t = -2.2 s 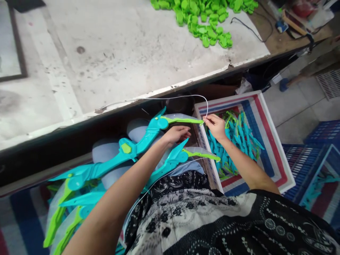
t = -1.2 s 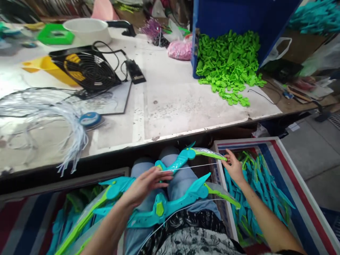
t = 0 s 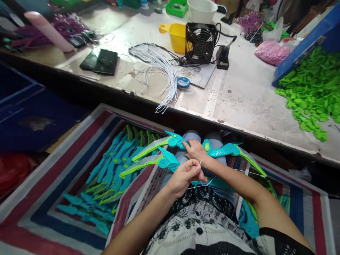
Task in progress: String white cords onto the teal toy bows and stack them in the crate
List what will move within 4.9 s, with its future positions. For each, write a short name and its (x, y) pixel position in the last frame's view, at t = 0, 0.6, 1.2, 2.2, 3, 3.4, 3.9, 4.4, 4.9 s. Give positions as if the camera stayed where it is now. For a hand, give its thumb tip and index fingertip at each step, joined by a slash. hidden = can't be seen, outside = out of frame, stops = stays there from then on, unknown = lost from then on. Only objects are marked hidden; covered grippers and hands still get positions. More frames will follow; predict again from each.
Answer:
teal and green toy bow: (207, 148) (210, 149) (212, 155) (209, 160) (192, 162) (192, 161) (194, 167) (194, 168) (193, 163)
white cord: (223, 169) (208, 165) (205, 161) (201, 161) (184, 158) (144, 134) (141, 137) (142, 137) (149, 139)
left hand: (204, 167)/(198, 169) (154, 141)/(152, 142) (151, 125)/(152, 127) (150, 129)/(149, 127) (144, 137)/(147, 137) (139, 131)/(141, 133) (137, 137)/(138, 138) (137, 138)/(136, 140) (146, 139)/(147, 141)
right hand: (187, 152)/(183, 142) (196, 147)/(189, 141) (197, 152)/(188, 148) (188, 147)/(184, 143) (157, 105)/(159, 109) (138, 141)/(142, 145) (136, 134)/(136, 138) (139, 137)/(136, 139) (145, 137)/(146, 140)

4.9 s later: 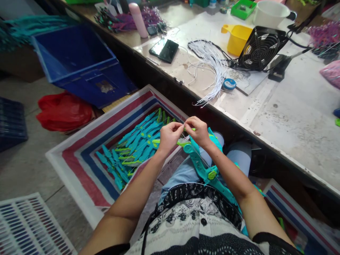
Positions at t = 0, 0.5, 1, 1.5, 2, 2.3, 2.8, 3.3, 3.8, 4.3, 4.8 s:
teal and green toy bow: (227, 163) (234, 171) stops
teal and green toy bow: (211, 174) (211, 174) (211, 174) (211, 174) (211, 178) (212, 178) (214, 179) (215, 183) stops
white cord: (184, 127) (184, 131) (185, 133) (187, 137) (187, 141) stops
white cord: (202, 184) (202, 184) (202, 184) (202, 184) (198, 185) (202, 187) (202, 202) (196, 198) (185, 186) (185, 183) (186, 183)
left hand: (185, 126)/(184, 128) (184, 129)/(185, 133) (184, 130)/(185, 136) (171, 151)/(170, 154) (175, 186)/(173, 191) (176, 188)/(173, 192) (178, 164)/(173, 176) (172, 158)/(171, 160) (157, 135)/(156, 136) stops
right hand: (185, 124)/(183, 127) (185, 129)/(182, 131) (185, 130)/(184, 133) (189, 141)/(184, 141) (177, 143)/(170, 138) (176, 144)/(169, 140) (171, 149)/(166, 140) (174, 149)/(169, 139) stops

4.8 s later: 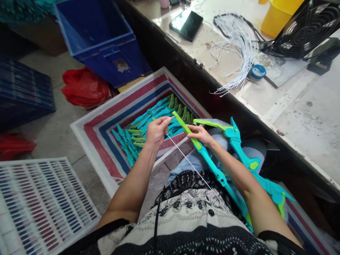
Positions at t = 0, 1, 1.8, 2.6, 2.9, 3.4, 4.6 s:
white cord: (198, 172) (196, 172) (196, 157) (209, 167) (214, 170) (214, 170) (200, 169)
left hand: (173, 119)/(171, 119) (174, 114)/(172, 114) (180, 114)/(179, 116) (181, 107)/(178, 109) (178, 106)/(174, 109) (186, 112)/(184, 110) (183, 117)/(181, 119)
right hand: (187, 137)/(182, 126) (181, 122)/(178, 113) (206, 83)/(206, 89) (179, 106)/(175, 108) (178, 108)/(173, 106) (183, 108)/(182, 111) (180, 119)/(179, 116)

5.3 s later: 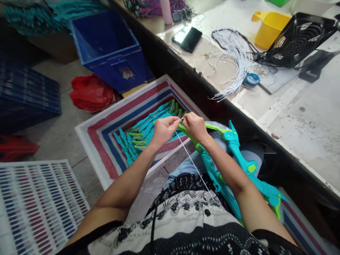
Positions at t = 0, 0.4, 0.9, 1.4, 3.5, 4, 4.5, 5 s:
teal and green toy bow: (251, 169) (252, 167) (246, 155) (232, 173) (152, 119) (152, 113) (155, 115) hidden
teal and green toy bow: (217, 181) (219, 178) (224, 177) (217, 171) (153, 129) (152, 121) (161, 120) hidden
left hand: (181, 120)/(181, 124) (167, 126)/(168, 121) (214, 168)/(219, 163) (218, 158)/(224, 153) (151, 131)/(153, 129) (153, 125)/(150, 121) (174, 123)/(172, 121) (245, 130)/(237, 130)
right hand: (183, 117)/(182, 121) (220, 136)/(223, 130) (239, 156)/(239, 145) (226, 155)/(227, 157) (190, 81)/(188, 60) (189, 81)/(186, 60) (197, 77)/(193, 67) (298, 112)/(293, 111)

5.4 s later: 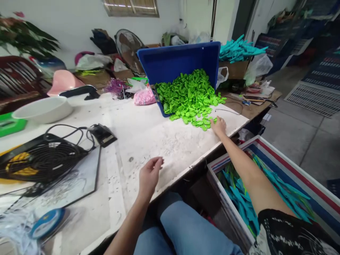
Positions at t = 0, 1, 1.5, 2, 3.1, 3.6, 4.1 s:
bundle of white cords: (13, 227) (13, 227) (10, 231) (7, 235) outside outside (156, 127)
left hand: (161, 158)/(162, 158) (99, 171)/(101, 168) unknown
right hand: (212, 119)/(216, 116) (188, 119)/(190, 115) (95, 183)/(100, 181) (103, 188)/(106, 188) outside (52, 190)/(64, 193) (161, 135)/(161, 132)

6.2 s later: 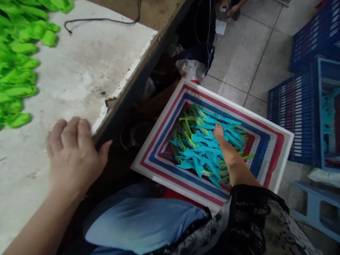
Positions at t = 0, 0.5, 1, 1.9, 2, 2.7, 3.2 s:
teal and green toy bow: hidden (217, 120) (215, 128) outside outside outside outside
teal and green toy bow: hidden (215, 126) (214, 132) outside outside outside outside
right hand: (207, 127)/(209, 124) (209, 127)/(215, 118) (211, 132)/(211, 122) outside outside outside outside/(13, 239)

